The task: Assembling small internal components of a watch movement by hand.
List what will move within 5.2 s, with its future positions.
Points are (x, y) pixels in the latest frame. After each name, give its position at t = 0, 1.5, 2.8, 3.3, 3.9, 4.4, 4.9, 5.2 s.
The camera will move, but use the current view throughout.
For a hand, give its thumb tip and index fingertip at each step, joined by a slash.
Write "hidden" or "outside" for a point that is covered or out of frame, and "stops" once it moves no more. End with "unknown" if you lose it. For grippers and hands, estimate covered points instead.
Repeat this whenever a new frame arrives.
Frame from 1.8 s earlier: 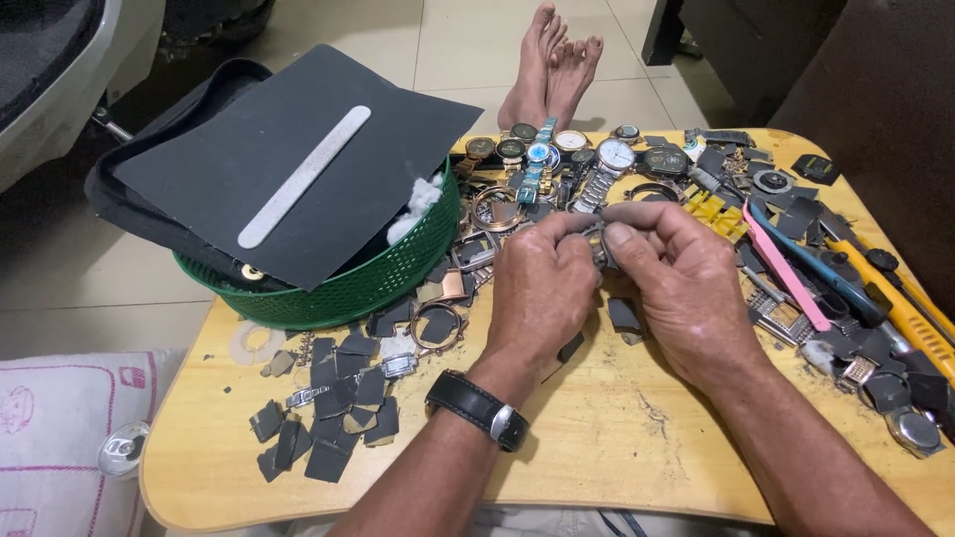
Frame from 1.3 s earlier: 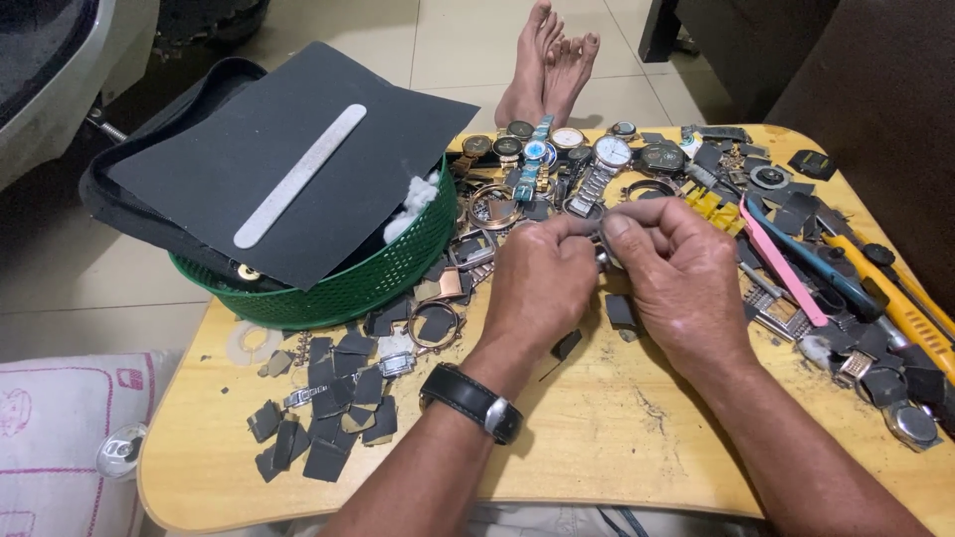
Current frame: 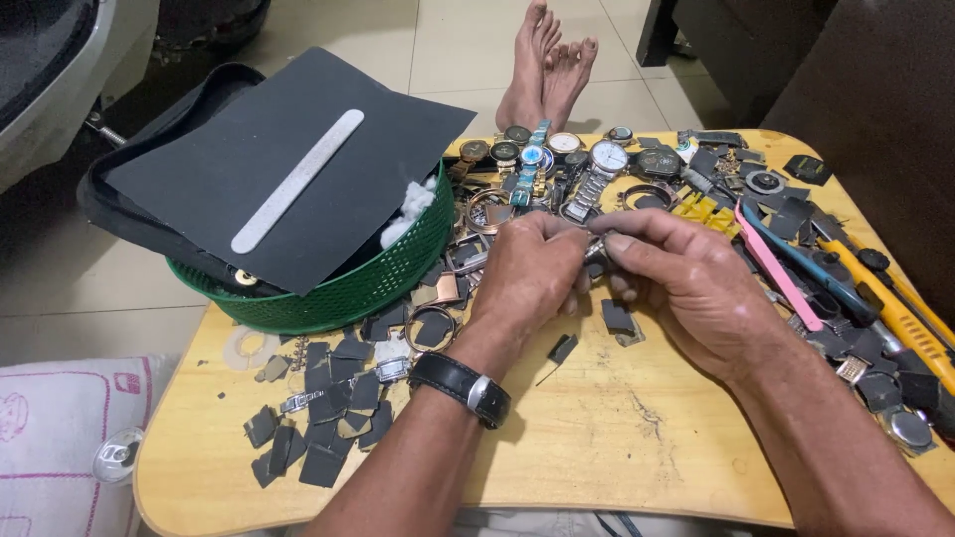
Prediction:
silver round watch case: (594, 251) hidden (604, 242) (613, 249) (613, 250) (621, 257) (629, 260) (616, 242)
small dark sandpaper piece: (598, 236) (604, 223) (633, 224) (611, 226) (612, 233) (609, 227) (623, 225) (624, 231)
left hand: (581, 241)/(588, 252) (601, 232)/(591, 252) (583, 241)/(596, 268) (605, 255)/(599, 286) (608, 261)/(604, 282) (609, 268)/(616, 278) (616, 266)/(628, 258) (612, 265)/(603, 240)
right hand: (620, 247)/(597, 227) (627, 234)/(607, 217) (674, 212)/(627, 197) (623, 234)/(615, 204) (624, 238)/(619, 225) (621, 226)/(627, 208) (638, 215)/(644, 196) (641, 227)/(643, 204)

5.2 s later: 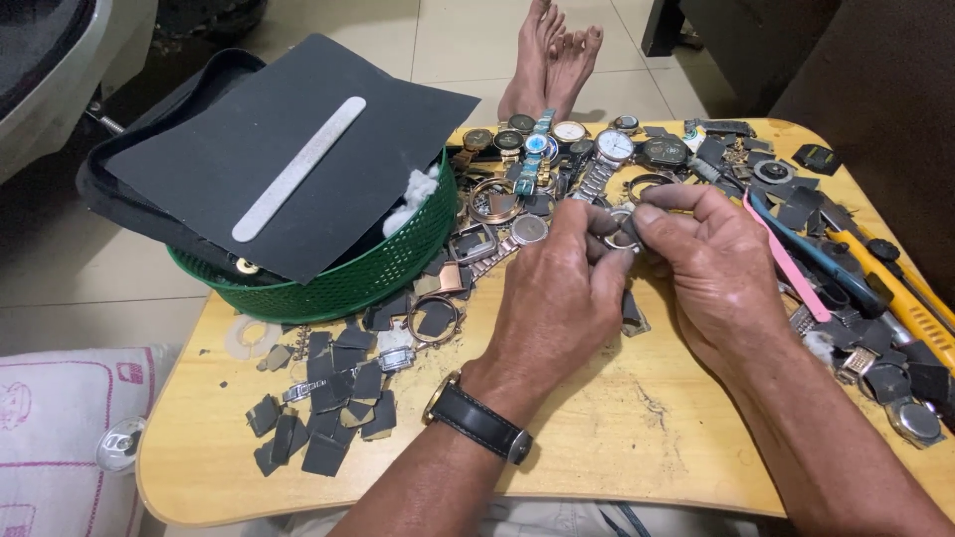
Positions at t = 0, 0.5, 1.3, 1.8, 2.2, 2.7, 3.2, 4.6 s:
silver round watch case: (622, 234) (612, 249) (606, 242) (619, 251) (602, 237) (616, 248) stops
left hand: (618, 258)/(609, 233) (592, 237)/(603, 244) (593, 234)/(601, 239) (597, 243)/(611, 250) (584, 236)/(593, 235) (594, 242)/(608, 253) (590, 236)/(601, 245) (594, 238)/(611, 261)
right hand: (648, 220)/(649, 196) (635, 232)/(625, 203) (635, 228)/(632, 198) (638, 216)/(634, 198) (640, 215)/(642, 196) (629, 214)/(639, 203) (634, 227)/(628, 194) (634, 225)/(635, 204)

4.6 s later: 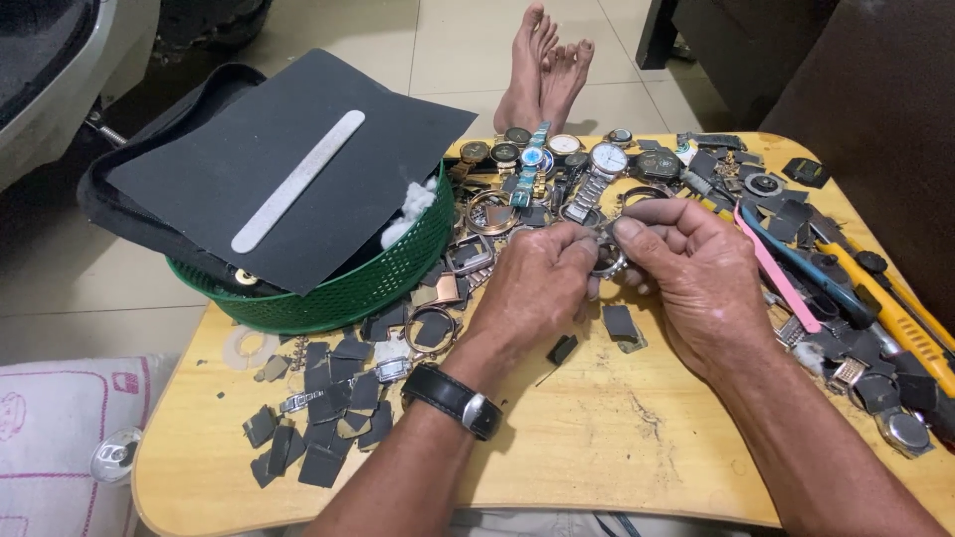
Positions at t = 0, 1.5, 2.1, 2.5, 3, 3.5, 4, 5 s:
left hand: (589, 247)/(606, 270) (584, 239)/(599, 247) (593, 250)/(599, 263) (598, 252)/(599, 264) (601, 247)/(601, 255) (582, 239)/(583, 233) (605, 251)/(606, 267) (609, 246)/(616, 258)

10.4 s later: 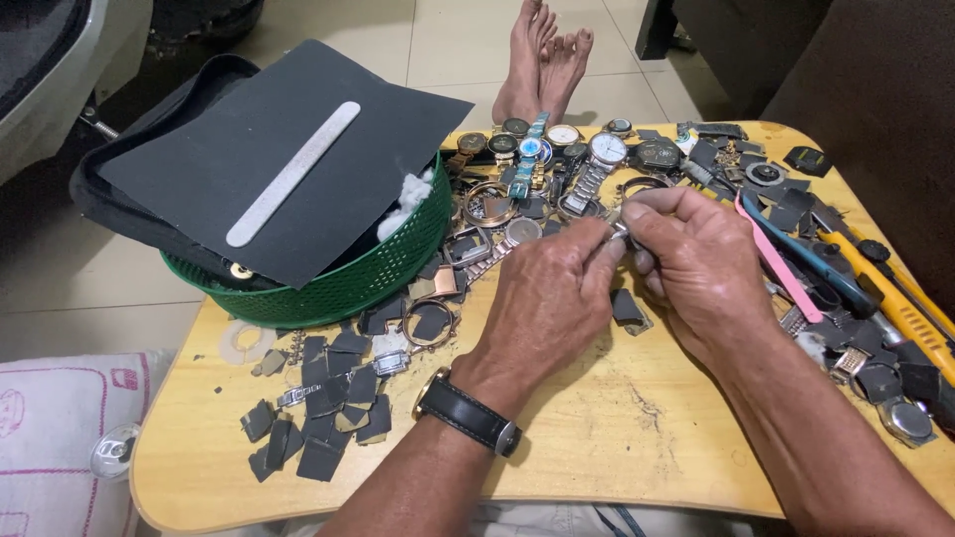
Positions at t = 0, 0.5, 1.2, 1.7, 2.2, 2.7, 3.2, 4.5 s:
silver round watch case: (619, 233) (625, 230) (613, 222) (618, 229) (608, 224) (583, 225) (595, 247) (601, 245)
small dark sandpaper piece: (622, 216) (633, 212) (627, 211) (630, 214) (621, 217) (601, 221) (603, 223) (623, 233)
left hand: (612, 248)/(617, 264) (619, 244)/(621, 268) (603, 227)/(619, 245) (606, 235)/(620, 255) (595, 224)/(610, 242) (570, 221)/(589, 222) (570, 226)/(590, 239) (568, 233)/(591, 239)
right hand: (630, 212)/(628, 205) (645, 202)/(638, 194) (638, 193)/(624, 221) (641, 193)/(627, 226) (631, 199)/(618, 228) (616, 207)/(604, 239) (616, 208)/(607, 235) (639, 203)/(642, 195)

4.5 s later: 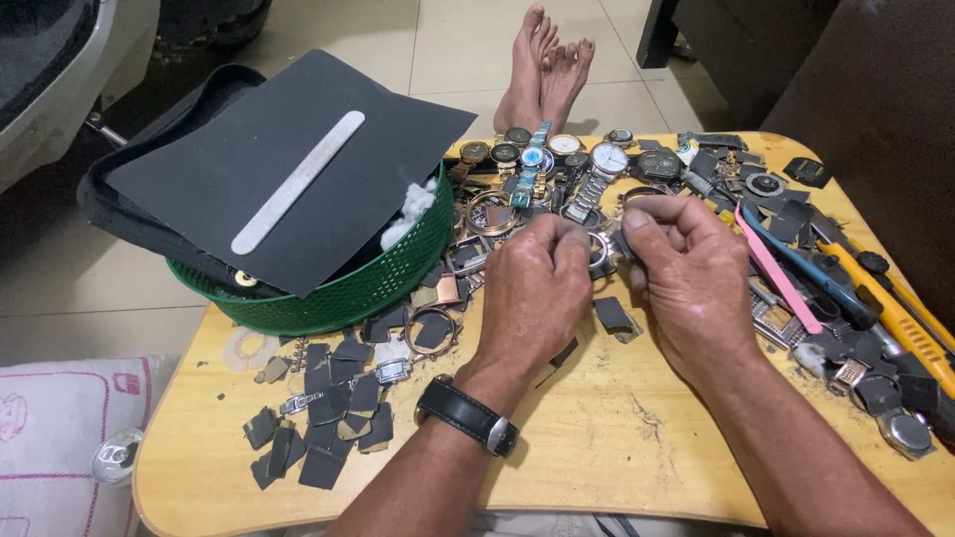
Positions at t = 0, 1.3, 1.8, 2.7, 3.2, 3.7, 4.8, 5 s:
silver round watch case: (598, 252) (596, 250) (597, 258) (594, 262) (585, 254) (580, 244) (584, 252) (582, 253)
small dark sandpaper piece: (621, 240) (618, 235) (621, 229) (605, 242) (595, 227) (600, 234) (595, 233) (591, 233)
left hand: (566, 241)/(589, 246) (567, 240)/(586, 242) (569, 244)/(598, 237) (580, 232)/(590, 255) (564, 240)/(589, 243) (561, 244)/(576, 224) (561, 246)/(573, 234) (559, 242)/(578, 233)
right hand: (636, 211)/(639, 202) (629, 227)/(639, 211) (631, 213)/(642, 210) (613, 247)/(612, 224) (609, 248)/(609, 228) stops

